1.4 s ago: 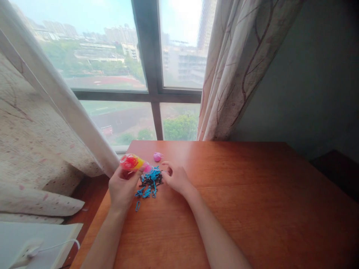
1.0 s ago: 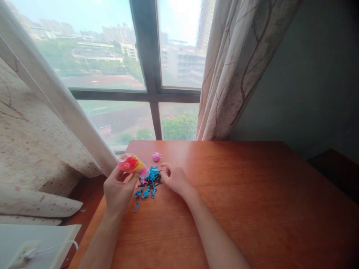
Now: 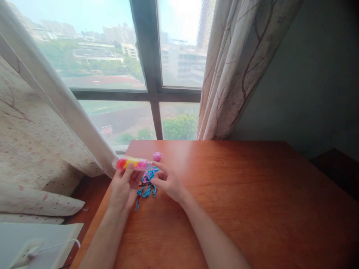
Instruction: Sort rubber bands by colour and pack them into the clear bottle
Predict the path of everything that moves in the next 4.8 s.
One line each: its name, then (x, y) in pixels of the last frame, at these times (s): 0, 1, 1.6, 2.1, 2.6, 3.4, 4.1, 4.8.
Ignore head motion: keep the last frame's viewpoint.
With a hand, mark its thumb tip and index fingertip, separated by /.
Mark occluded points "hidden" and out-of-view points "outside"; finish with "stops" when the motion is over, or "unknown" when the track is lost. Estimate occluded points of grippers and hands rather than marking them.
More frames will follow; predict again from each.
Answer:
clear plastic bottle: (133, 164) (138, 164) (134, 164) (141, 164) (135, 164) (134, 165) (124, 164) (142, 167)
left hand: (136, 163)/(134, 162) (143, 165)/(139, 164) (145, 168)/(137, 164) (152, 170)/(145, 165) (141, 166)/(135, 163) (138, 165)/(136, 163) (132, 164)/(126, 162) (141, 165)/(142, 164)
right hand: (149, 182)/(147, 166) (149, 173)/(149, 172) (156, 177)/(154, 169) (159, 174)/(152, 169) (154, 174)/(155, 167) (147, 177)/(143, 173) (151, 182)/(149, 175) (148, 190)/(142, 174)

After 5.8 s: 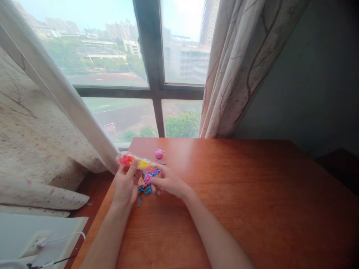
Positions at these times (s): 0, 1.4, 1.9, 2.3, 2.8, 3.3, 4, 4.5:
clear plastic bottle: (136, 162) (132, 162) (134, 161) (137, 159) (144, 154) (135, 155) (143, 158) (135, 157)
left hand: (138, 161)/(135, 159) (141, 163)/(135, 160) (145, 165)/(139, 162) (146, 162)/(140, 157) (153, 159)/(148, 154) (140, 154)/(139, 156) (146, 159)/(146, 161) (140, 157)/(138, 158)
right hand: (148, 181)/(145, 169) (155, 173)/(154, 179) (158, 171)/(156, 174) (163, 168)/(158, 166) (164, 167)/(159, 165) (156, 172)/(153, 162) (147, 182)/(147, 163) (145, 184)/(146, 162)

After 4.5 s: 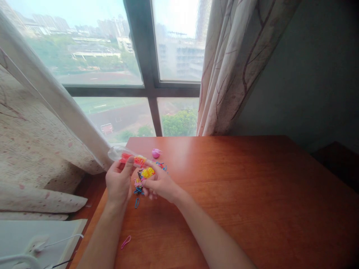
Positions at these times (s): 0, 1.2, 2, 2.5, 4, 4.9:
clear plastic bottle: (129, 158) (125, 158) (128, 160) (128, 158) (120, 160) (133, 162)
left hand: (134, 158)/(133, 159) (131, 159)/(128, 155) (136, 160)/(132, 157) (138, 162)/(132, 159) (128, 160)/(125, 157) (140, 162)/(138, 162)
right hand: (140, 185)/(141, 163) (151, 174)/(148, 165) (152, 184)/(143, 179) (155, 176)/(149, 173) (152, 175)/(150, 170) (142, 185)/(141, 165)

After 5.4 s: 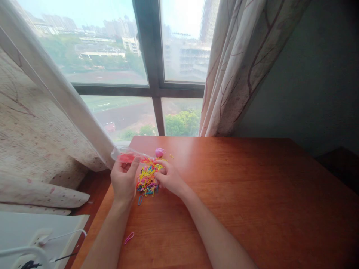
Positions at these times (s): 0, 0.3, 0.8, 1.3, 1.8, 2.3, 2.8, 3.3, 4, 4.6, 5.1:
clear plastic bottle: (131, 158) (135, 157) (130, 155) (133, 157) (116, 156) (121, 157) (122, 156) (121, 157) (122, 157) (126, 157) (138, 158)
pink bottle cap: (159, 152) (159, 152) (159, 152) (159, 152) (159, 152) (159, 152) (159, 152) (159, 152) (157, 153) (155, 161) (176, 160)
left hand: (139, 157)/(134, 155) (146, 162)/(137, 154) (141, 159)/(135, 155) (139, 157)/(136, 157) (122, 155)/(122, 157) (127, 156)/(125, 157) (128, 156)/(126, 157) (127, 156)/(126, 157) (128, 157)/(128, 157) (132, 157)/(130, 157) (142, 158)/(133, 151)
right hand: (155, 174)/(152, 164) (163, 169)/(158, 163) (161, 170)/(156, 164) (148, 179)/(143, 168) (128, 245)/(133, 236) (153, 178)/(153, 174) (150, 184)/(146, 176) (170, 163)/(166, 159) (168, 157)/(161, 152) (159, 163)/(151, 159) (173, 162)/(172, 155)

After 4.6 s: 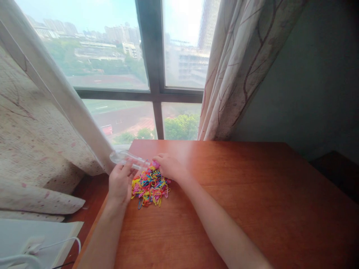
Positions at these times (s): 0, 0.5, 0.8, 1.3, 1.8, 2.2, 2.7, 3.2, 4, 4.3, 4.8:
clear plastic bottle: (129, 160) (141, 161) (157, 164) (140, 158) (144, 150) (152, 154) (156, 154) stops
pink bottle cap: (156, 164) (177, 163) (182, 170) (173, 156) (162, 150) stops
left hand: (135, 160)/(133, 160) (145, 161)/(135, 154) (159, 166)/(147, 155) (143, 159)/(129, 150) (148, 151)/(135, 145) (153, 154)/(144, 152) (185, 166)/(184, 161) (205, 181)/(203, 195) (206, 181)/(205, 192) stops
right hand: (160, 167)/(152, 163) (174, 165)/(172, 158) (180, 173)/(179, 165) (172, 160)/(170, 150) (161, 147)/(162, 142) (181, 156)/(178, 147) (197, 166)/(192, 165) (201, 169)/(191, 177) (202, 168)/(192, 175) stops

